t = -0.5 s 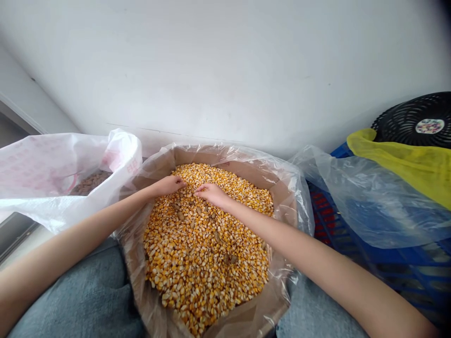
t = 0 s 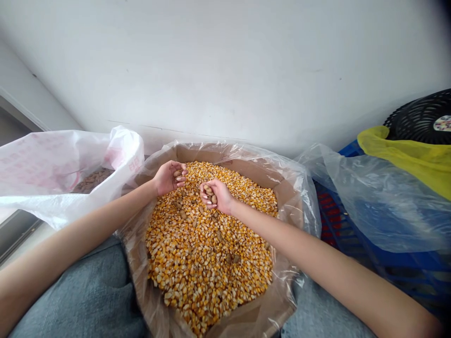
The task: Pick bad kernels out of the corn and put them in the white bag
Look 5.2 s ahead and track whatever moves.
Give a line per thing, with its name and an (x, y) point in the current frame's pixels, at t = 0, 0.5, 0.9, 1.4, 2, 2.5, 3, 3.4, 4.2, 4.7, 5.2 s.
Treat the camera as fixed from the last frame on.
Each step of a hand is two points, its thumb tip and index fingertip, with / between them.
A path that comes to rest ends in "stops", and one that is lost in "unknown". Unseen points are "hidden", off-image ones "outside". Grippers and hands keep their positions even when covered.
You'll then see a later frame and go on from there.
handful of brownish bad corn kernels: (210, 194) (213, 195) (212, 202) (212, 202) (222, 198) (219, 196) hidden hidden hidden hidden hidden
left hand: (182, 165)/(184, 170) (184, 198)/(186, 194) (189, 190)/(186, 192) (191, 191)/(185, 195) (192, 186)/(186, 196) (194, 185)/(184, 194) (192, 192)/(192, 193) (190, 197)/(189, 194) (191, 190)/(187, 192) (194, 198)/(195, 194) (195, 201)/(192, 200)
right hand: (207, 182)/(205, 191) (211, 199)/(207, 198) (210, 203)/(208, 201) (208, 204)/(206, 202) (212, 188)/(215, 192) (214, 187)/(211, 192) (204, 199)/(204, 201) (200, 212)/(198, 208) (201, 213)/(197, 208) (199, 220)/(195, 215) (201, 215)/(200, 210)

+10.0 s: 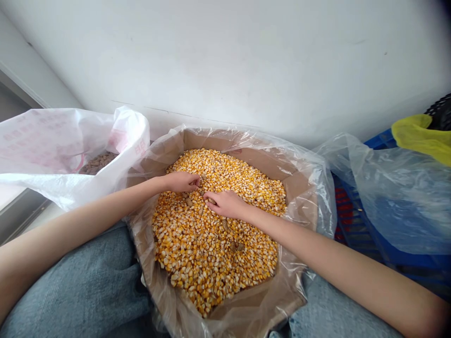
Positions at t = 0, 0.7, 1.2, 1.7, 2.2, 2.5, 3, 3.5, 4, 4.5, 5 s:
handful of brownish bad corn kernels: hidden (214, 198) (213, 199) (212, 200) (224, 191) (221, 197) (211, 199) (207, 209) (208, 207) (208, 205) (210, 210)
handful of brownish bad corn kernels: hidden hidden hidden hidden (194, 173) (191, 170) (198, 192) (194, 198) hidden hidden hidden
left hand: (199, 189)/(196, 188) (199, 181)/(199, 180) (185, 197)/(188, 196) (187, 202)/(186, 202) (203, 172)/(195, 179) (199, 167)/(201, 169) (200, 201)/(202, 198) (191, 208)/(195, 204) (192, 204)/(193, 203) (197, 200)/(196, 198) (198, 190)/(202, 192)
right hand: (209, 203)/(206, 198) (212, 200)/(208, 195) (210, 203)/(210, 196) (211, 204)/(209, 198) (217, 185)/(210, 186) (212, 185)/(212, 192) (201, 206)/(202, 206) (206, 214)/(204, 211) (205, 219)/(198, 212) (203, 210)/(202, 207) (208, 213)/(202, 207)

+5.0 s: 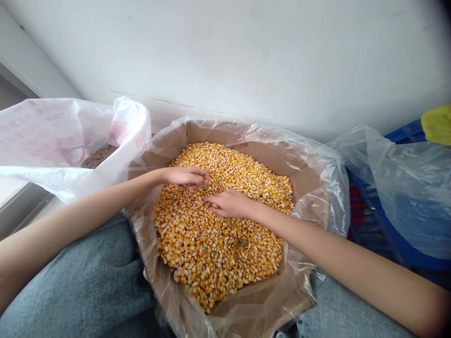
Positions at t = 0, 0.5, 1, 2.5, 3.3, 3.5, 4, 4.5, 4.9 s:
handful of brownish bad corn kernels: (214, 206) (222, 196) (227, 188) hidden hidden hidden hidden hidden hidden
handful of brownish bad corn kernels: hidden (195, 171) (189, 178) (198, 185) hidden hidden hidden hidden hidden
left hand: (201, 185)/(205, 187) (206, 160)/(206, 173) (209, 170)/(197, 179) (200, 191)/(200, 189) (192, 187)/(191, 184) (192, 187)/(191, 186) (192, 181)/(191, 179) (192, 183)/(190, 183) (192, 184)/(190, 183)
right hand: (212, 209)/(205, 203) (213, 185)/(212, 189) (221, 180)/(220, 185) (209, 201)/(205, 197) (214, 201)/(214, 196) (214, 201)/(214, 198) (217, 192)/(217, 190) stops

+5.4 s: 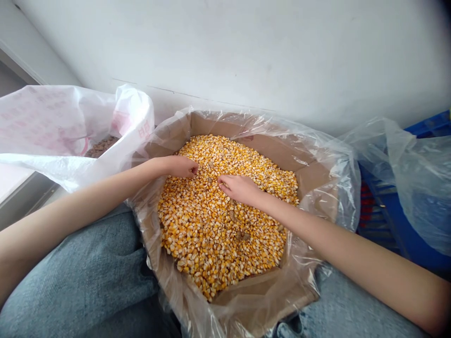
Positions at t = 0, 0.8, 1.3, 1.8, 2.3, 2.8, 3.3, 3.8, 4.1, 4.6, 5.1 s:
left hand: (195, 176)/(194, 176) (197, 179)/(197, 178) (205, 178)/(205, 179) (205, 191)/(207, 188) (205, 187)/(203, 188) (204, 189)/(204, 188) (203, 196)/(201, 192) (204, 193)/(204, 191) (203, 203)/(202, 197) (201, 191)/(203, 188) (202, 196)/(201, 197)
right hand: (221, 185)/(220, 184) (218, 187)/(210, 179) (218, 187)/(211, 180) stops

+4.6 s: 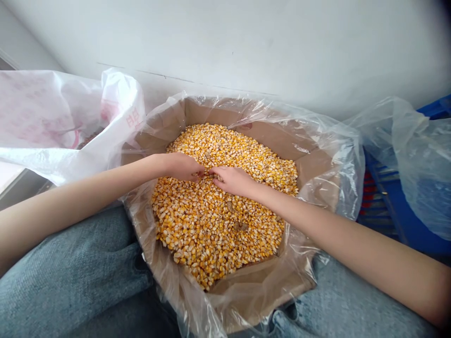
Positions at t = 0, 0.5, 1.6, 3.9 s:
left hand: (198, 183)/(200, 180) (198, 188)/(198, 188) (204, 181)/(204, 179) (206, 169)/(201, 172)

